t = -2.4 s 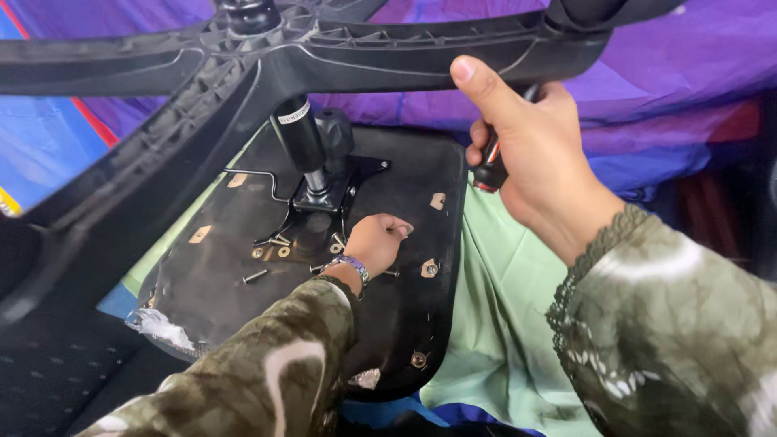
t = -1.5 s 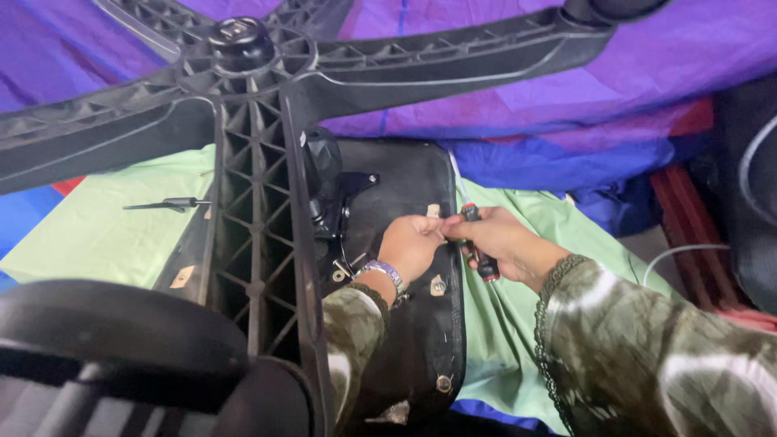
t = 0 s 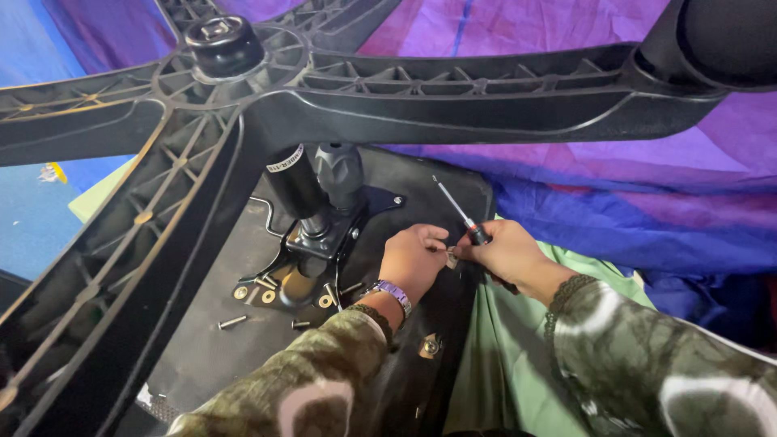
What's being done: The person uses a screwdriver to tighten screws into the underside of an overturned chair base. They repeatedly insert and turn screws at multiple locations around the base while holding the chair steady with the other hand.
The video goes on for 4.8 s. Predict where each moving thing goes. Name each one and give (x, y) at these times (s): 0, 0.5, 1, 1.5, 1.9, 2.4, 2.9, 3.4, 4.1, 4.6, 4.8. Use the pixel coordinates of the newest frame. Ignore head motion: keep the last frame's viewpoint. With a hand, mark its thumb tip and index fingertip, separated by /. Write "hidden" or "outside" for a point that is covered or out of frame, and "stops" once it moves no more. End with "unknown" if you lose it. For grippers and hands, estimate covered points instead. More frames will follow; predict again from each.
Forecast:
black and red screwdriver: (475, 231) (484, 235) (491, 241) (512, 236) (495, 232) (490, 234) (488, 231) (466, 232) (475, 219) (467, 231) (475, 222)
left hand: (443, 254)/(444, 235) (454, 252)/(461, 246) (468, 263)/(458, 241) (462, 262)/(455, 249) (462, 261)/(453, 252) (460, 260)/(453, 251) (460, 260)/(454, 253) (459, 258)/(457, 249) (458, 252)/(457, 249) stops
right hand: (458, 250)/(461, 252) (460, 250)/(467, 251) (474, 251)/(472, 249) (532, 252)/(526, 229) (520, 240)/(509, 221) (520, 241)/(506, 221) (516, 237)/(503, 218) (482, 220)/(494, 207) (510, 213)/(497, 210) (486, 218)/(487, 204) (481, 203)/(488, 201)

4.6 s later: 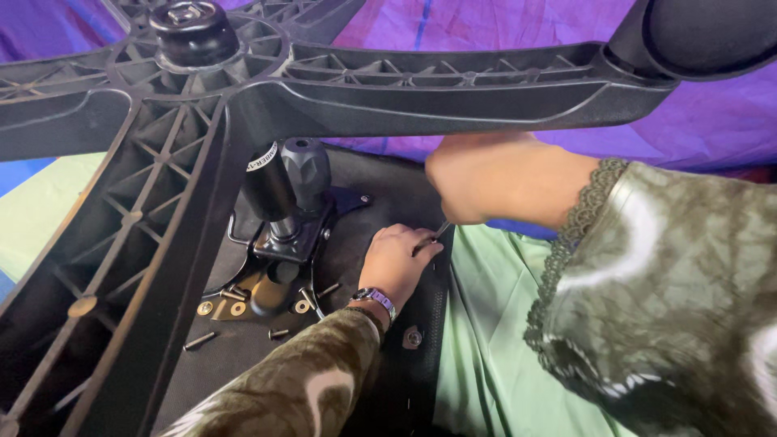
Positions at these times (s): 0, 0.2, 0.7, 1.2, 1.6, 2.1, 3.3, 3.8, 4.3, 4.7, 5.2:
right hand: (468, 206)/(466, 194) (464, 193)/(469, 191) (464, 200)/(453, 188) (450, 198)/(452, 187) (444, 201)/(443, 193) (461, 209)/(461, 186) (452, 201)/(452, 183) (458, 210)/(456, 190) (459, 222)/(444, 197) (450, 206)/(438, 190) (452, 203)/(442, 192)

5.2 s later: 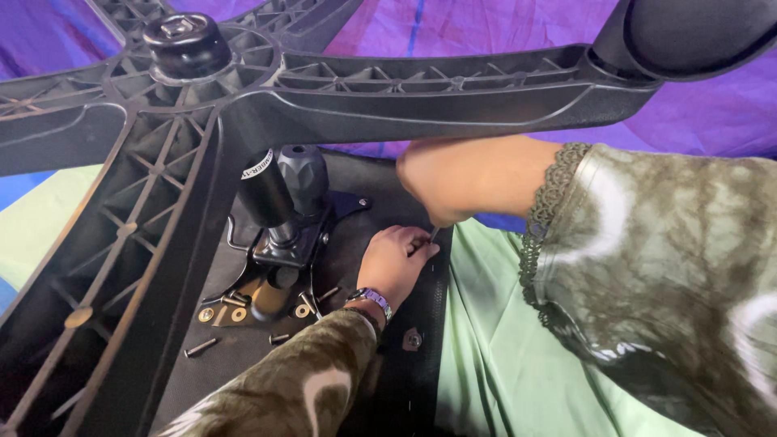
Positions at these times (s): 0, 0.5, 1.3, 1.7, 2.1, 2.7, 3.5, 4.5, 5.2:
black and red screwdriver: (436, 227) (445, 224) (443, 222) (438, 220) (442, 222) (449, 226) (438, 204) (445, 193) (456, 189)
right hand: (445, 206)/(436, 195) (453, 208)/(447, 204) (457, 202)/(452, 195) (438, 209)/(443, 191) (456, 217)/(446, 211) (478, 217)/(464, 204) (440, 203)/(433, 168) (427, 153)/(442, 146) (448, 189)/(451, 149)

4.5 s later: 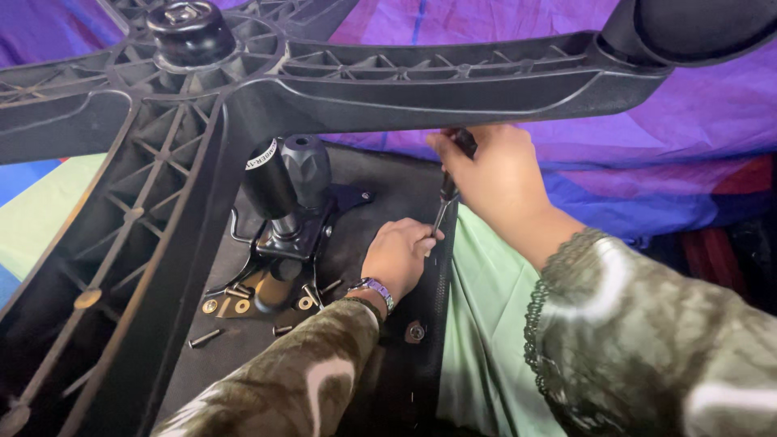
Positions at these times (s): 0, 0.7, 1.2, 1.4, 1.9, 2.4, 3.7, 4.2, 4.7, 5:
black and red screwdriver: (449, 185) (460, 180) (465, 182) (465, 180) (454, 179) (457, 180) (454, 179) (457, 179) (450, 186) (453, 186)
right hand: (431, 144)/(447, 137) (453, 181)/(456, 140) (453, 165)/(477, 141) (458, 166)/(474, 136) (438, 156)/(461, 133) (449, 154)/(465, 136) (450, 171)/(445, 135) (451, 172)/(456, 144) (437, 158)/(467, 143) (443, 175)/(454, 148)

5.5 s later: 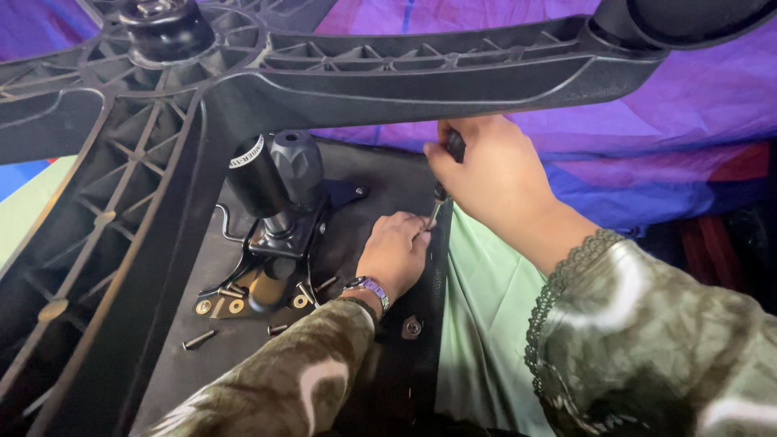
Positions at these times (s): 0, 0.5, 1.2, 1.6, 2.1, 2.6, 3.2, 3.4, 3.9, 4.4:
right hand: (430, 153)/(447, 137) (422, 156)/(453, 139) (416, 143)/(432, 119) (433, 140)/(448, 140) (437, 156)/(450, 131) (422, 141)/(425, 120) (445, 154)/(460, 135) (430, 146)/(447, 130) (428, 136)/(429, 135) (451, 155)/(468, 143)

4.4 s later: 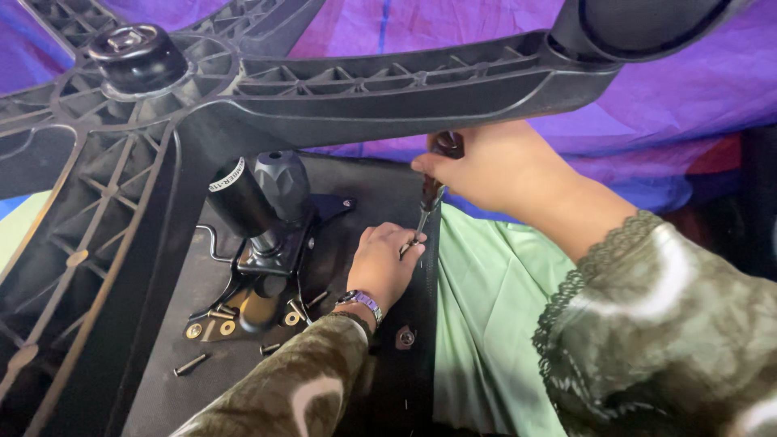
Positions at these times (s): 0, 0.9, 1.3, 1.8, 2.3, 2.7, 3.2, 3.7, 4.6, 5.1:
black and red screwdriver: (432, 188) (447, 209) (442, 206) (436, 214) (433, 220) (435, 209) (454, 224) (436, 213) stops
left hand: (419, 249)/(419, 240) (413, 250)/(424, 246) (409, 252)/(411, 236) (410, 250)/(410, 241) (412, 250)/(415, 239) (420, 251)/(409, 247) (412, 250)/(415, 242) (406, 249)/(417, 244) stops
right hand: (430, 168)/(446, 155) (452, 216)/(468, 182) (447, 186)/(464, 187) (438, 215)/(451, 205) (448, 224)/(455, 196) (425, 206)/(441, 200) (469, 238)/(449, 203) (436, 204)/(447, 204) (452, 212)/(442, 195) (437, 212)/(442, 201)

